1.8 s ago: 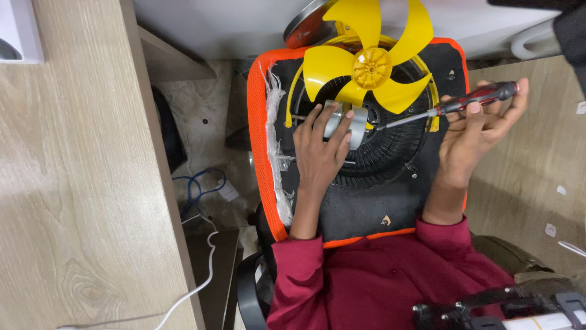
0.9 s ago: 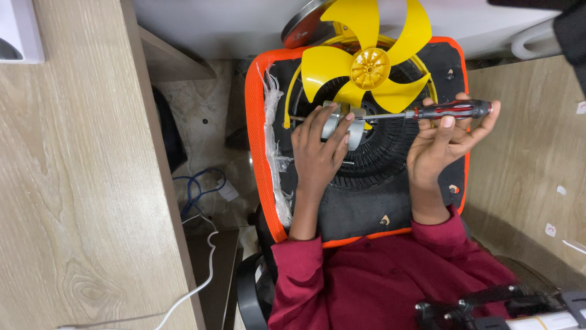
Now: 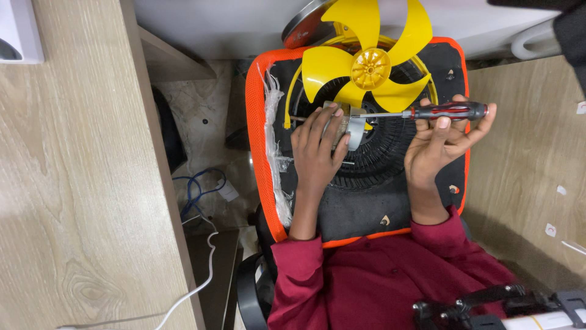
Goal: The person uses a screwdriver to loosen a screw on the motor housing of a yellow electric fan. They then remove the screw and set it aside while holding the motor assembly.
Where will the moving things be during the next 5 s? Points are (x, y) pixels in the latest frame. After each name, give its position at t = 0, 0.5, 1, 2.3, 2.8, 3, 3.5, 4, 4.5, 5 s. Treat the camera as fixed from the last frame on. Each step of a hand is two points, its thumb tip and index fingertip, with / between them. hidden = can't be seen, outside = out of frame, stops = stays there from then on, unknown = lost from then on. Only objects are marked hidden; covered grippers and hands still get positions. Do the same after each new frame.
left hand: (350, 134)/(338, 112) (349, 135)/(338, 112) (349, 135)/(339, 112) (348, 136)/(337, 113) (347, 138)/(322, 111) (347, 137)/(323, 112) (347, 138)/(324, 113) (332, 122)/(336, 111) (335, 118)/(335, 111) (334, 116)/(331, 110)
right hand: (445, 119)/(492, 106) (446, 118)/(493, 105) (460, 123)/(491, 108) (469, 119)/(494, 96) (460, 119)/(485, 95) (458, 116)/(490, 93) (463, 115)/(486, 90) (465, 108)/(486, 87) (461, 114)/(479, 92) (457, 107)/(486, 84)

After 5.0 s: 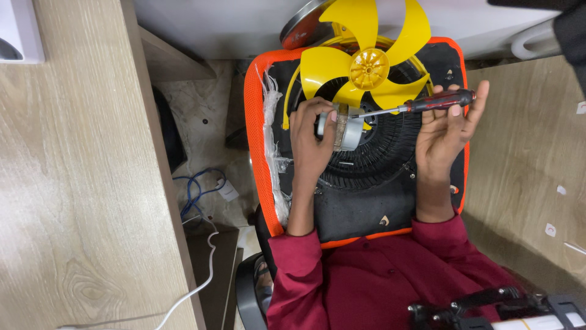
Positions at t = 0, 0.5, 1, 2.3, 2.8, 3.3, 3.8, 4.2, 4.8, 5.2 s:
red and black screwdriver: (414, 106) (412, 106) (415, 106) (409, 119) (418, 113) (415, 109) stops
right hand: (457, 106)/(486, 83) (455, 111)/(473, 88) (460, 108)/(487, 85) (461, 108)/(488, 89) (462, 121)/(489, 97) (469, 110)/(485, 87) (456, 111)/(484, 86) (458, 110)/(483, 85) (463, 113)/(483, 88) (464, 107)/(483, 85)

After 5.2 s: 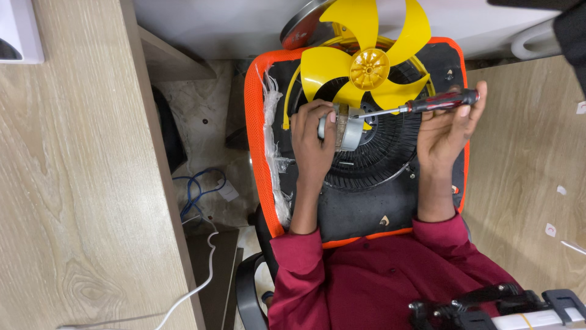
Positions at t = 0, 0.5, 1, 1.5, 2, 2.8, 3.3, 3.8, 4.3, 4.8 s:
left hand: (333, 115)/(331, 110) (332, 115)/(331, 110) (331, 115)/(330, 109) (331, 115)/(330, 109) (331, 115)/(330, 109) (331, 115)/(330, 110) (331, 115)/(330, 109) (335, 120)/(334, 110) (323, 113)/(327, 112) (315, 114)/(327, 113)

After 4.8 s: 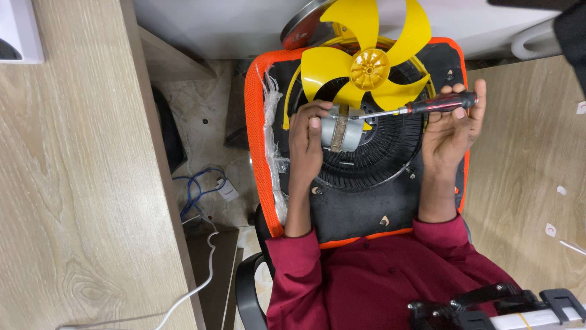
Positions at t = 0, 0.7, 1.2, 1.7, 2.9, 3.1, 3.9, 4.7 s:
right hand: (459, 107)/(482, 80) (461, 111)/(493, 86) (462, 110)/(475, 85) (460, 111)/(479, 85) (454, 112)/(478, 84) (460, 110)/(481, 87) (461, 110)/(487, 85) (455, 108)/(469, 91)

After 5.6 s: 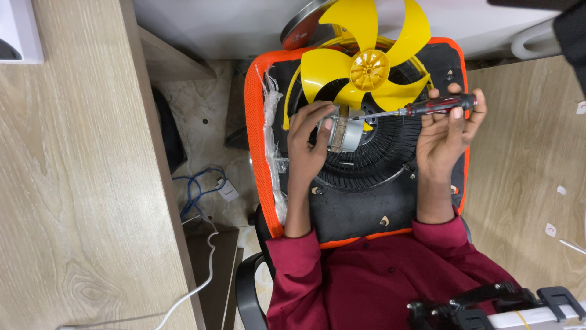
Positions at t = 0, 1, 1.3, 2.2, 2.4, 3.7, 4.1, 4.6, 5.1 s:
right hand: (459, 109)/(478, 92) (465, 114)/(490, 89) (467, 113)/(491, 87) (464, 113)/(484, 86) (463, 109)/(487, 84) (462, 108)/(484, 86) (459, 109)/(480, 87) stops

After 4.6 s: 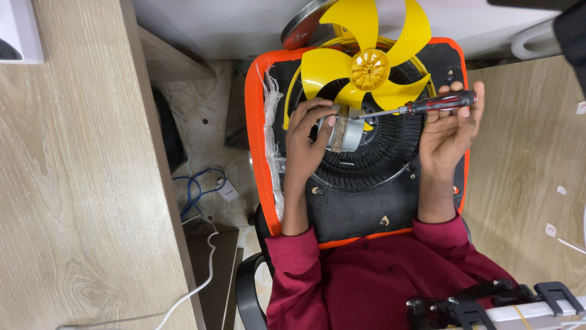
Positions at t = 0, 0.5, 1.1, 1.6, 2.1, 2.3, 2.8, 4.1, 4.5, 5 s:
right hand: (466, 108)/(480, 84) (463, 113)/(477, 86) (453, 106)/(476, 77) (459, 107)/(479, 82) (459, 108)/(482, 85) (462, 105)/(481, 85) (460, 111)/(480, 93) (463, 106)/(483, 78) (460, 110)/(485, 84) (457, 111)/(484, 83)

